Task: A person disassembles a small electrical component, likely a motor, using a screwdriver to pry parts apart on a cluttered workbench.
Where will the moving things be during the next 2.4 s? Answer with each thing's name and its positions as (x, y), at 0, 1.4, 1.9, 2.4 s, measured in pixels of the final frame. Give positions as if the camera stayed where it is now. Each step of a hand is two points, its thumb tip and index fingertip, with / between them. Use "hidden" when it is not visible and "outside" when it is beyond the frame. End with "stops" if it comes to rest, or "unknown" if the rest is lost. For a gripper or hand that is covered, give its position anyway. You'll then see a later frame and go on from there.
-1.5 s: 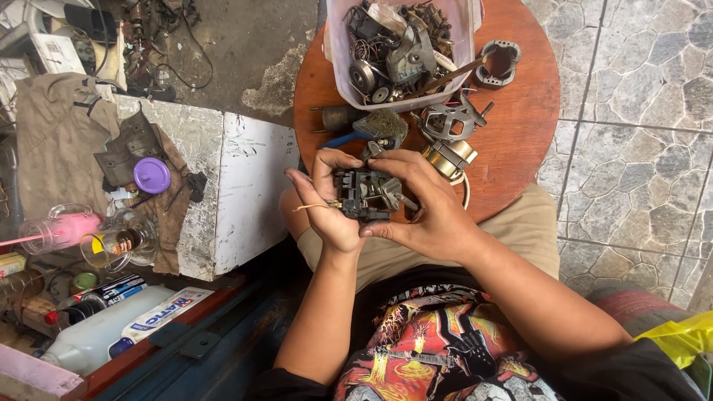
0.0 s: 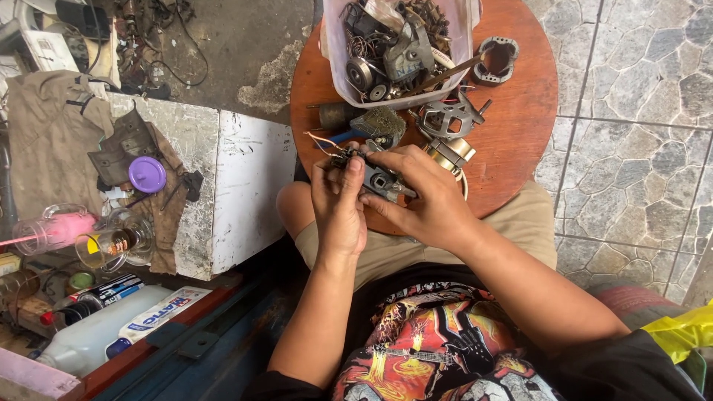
black motor brush housing with wires: (365, 176) (322, 166) (364, 181) (354, 208)
red-handled screwdriver: hidden (382, 148) (386, 150) (382, 191)
left hand: (357, 157)/(347, 156) (292, 159)/(322, 130) (327, 187)/(343, 144) (264, 193)/(333, 180)
right hand: (362, 197)/(366, 153) (401, 180)/(400, 155) (367, 226)/(387, 141) (365, 240)/(377, 167)

